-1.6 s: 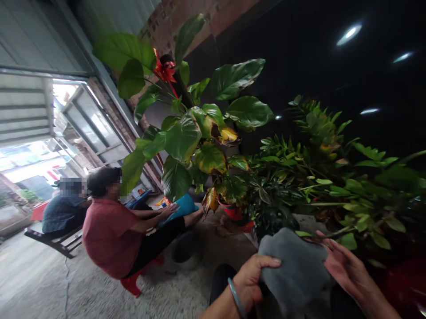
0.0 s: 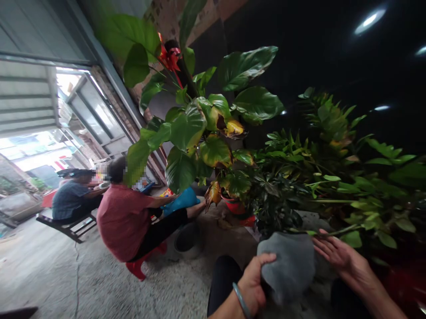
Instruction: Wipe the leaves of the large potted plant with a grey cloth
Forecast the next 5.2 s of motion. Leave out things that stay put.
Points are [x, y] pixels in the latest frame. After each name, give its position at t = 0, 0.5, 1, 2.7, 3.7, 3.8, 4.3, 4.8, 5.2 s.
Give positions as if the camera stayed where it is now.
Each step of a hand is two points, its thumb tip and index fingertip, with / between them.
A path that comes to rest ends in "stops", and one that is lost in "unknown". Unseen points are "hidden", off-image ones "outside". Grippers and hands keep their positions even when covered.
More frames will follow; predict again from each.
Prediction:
grey cloth: [288, 264] [283, 243] [251, 204] [244, 191] [245, 190] [254, 188] [276, 176] [316, 179] [311, 247]
left hand: [272, 254]/[282, 261] [274, 247]/[279, 247] [247, 210]/[249, 209] [241, 196]/[242, 197] [238, 198]/[242, 194] [249, 200]/[251, 199] [268, 190]/[271, 185] [302, 191]/[301, 183] [301, 244]/[302, 237]
right hand: [330, 239]/[322, 232] [328, 238]/[322, 233] [328, 237]/[321, 233] [335, 243]/[330, 239] [343, 248]/[333, 241] [339, 246]/[326, 239] [341, 246]/[328, 238] [346, 247]/[333, 241] [349, 252]/[342, 247]

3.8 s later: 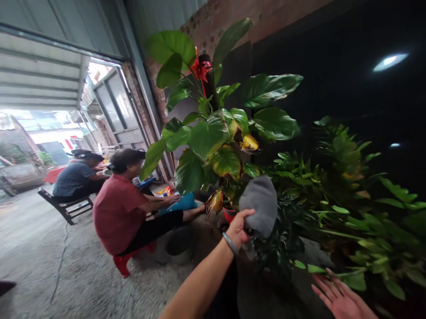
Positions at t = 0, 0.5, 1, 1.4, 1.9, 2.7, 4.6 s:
grey cloth: [260, 205] [285, 197] [328, 209] [314, 279] [304, 285] [297, 233] [299, 297]
left hand: [253, 216]/[255, 215] [275, 210]/[278, 205] [312, 218]/[311, 210] [303, 273]/[305, 266] [300, 280]/[301, 275] [283, 241]/[285, 230] [287, 297]/[289, 282]
right hand: [340, 283]/[327, 273] [342, 283]/[329, 272] [348, 286]/[334, 276] [351, 292]/[343, 285] [351, 296]/[341, 284] [338, 280]/[332, 273] [337, 280]/[328, 270]

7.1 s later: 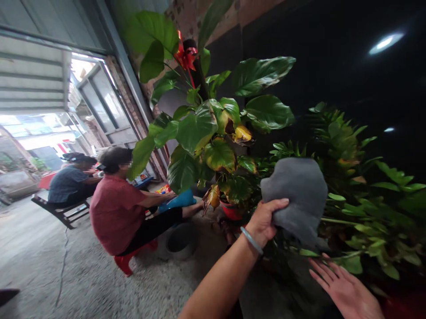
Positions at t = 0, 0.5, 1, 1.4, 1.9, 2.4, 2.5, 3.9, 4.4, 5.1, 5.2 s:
grey cloth: [298, 200] [300, 227] [303, 259] [295, 280] [285, 280] [250, 224] [251, 237] [245, 207] [277, 226] [304, 254] [298, 216]

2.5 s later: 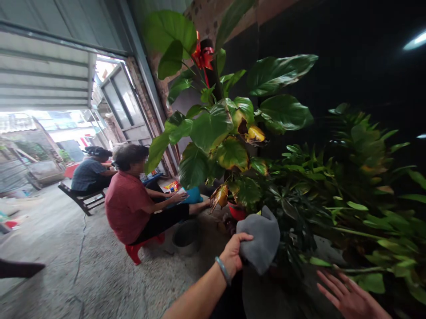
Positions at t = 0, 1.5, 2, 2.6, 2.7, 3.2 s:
grey cloth: [260, 239] [255, 208] [289, 231] [319, 262] [313, 222] [313, 289]
left hand: [251, 231]/[255, 231] [246, 217]/[252, 212] [272, 241]/[282, 230] [296, 263]/[307, 250] [296, 234]/[301, 221] [303, 294]/[303, 277]
right hand: [345, 277]/[335, 269] [347, 277]/[336, 268] [350, 280]/[338, 269] [358, 294]/[353, 278] [351, 281]/[345, 274] [349, 287]/[343, 279]

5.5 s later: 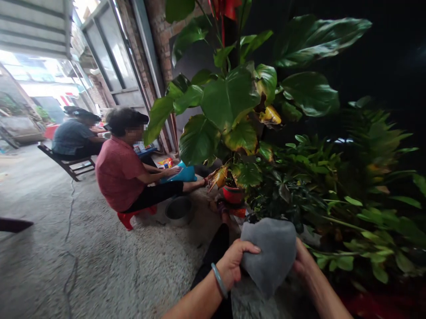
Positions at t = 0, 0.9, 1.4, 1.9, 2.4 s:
grey cloth: [270, 253] [265, 199] [288, 194] [297, 219] [293, 249]
left hand: [257, 250]/[258, 240] [258, 212]/[259, 210] [275, 205]/[279, 199] [276, 224]/[285, 216] [276, 246]/[284, 238]
right hand: [276, 229]/[278, 233] [289, 224]/[285, 227] [290, 230]/[287, 231] [293, 250]/[287, 253] [295, 270]/[293, 273]

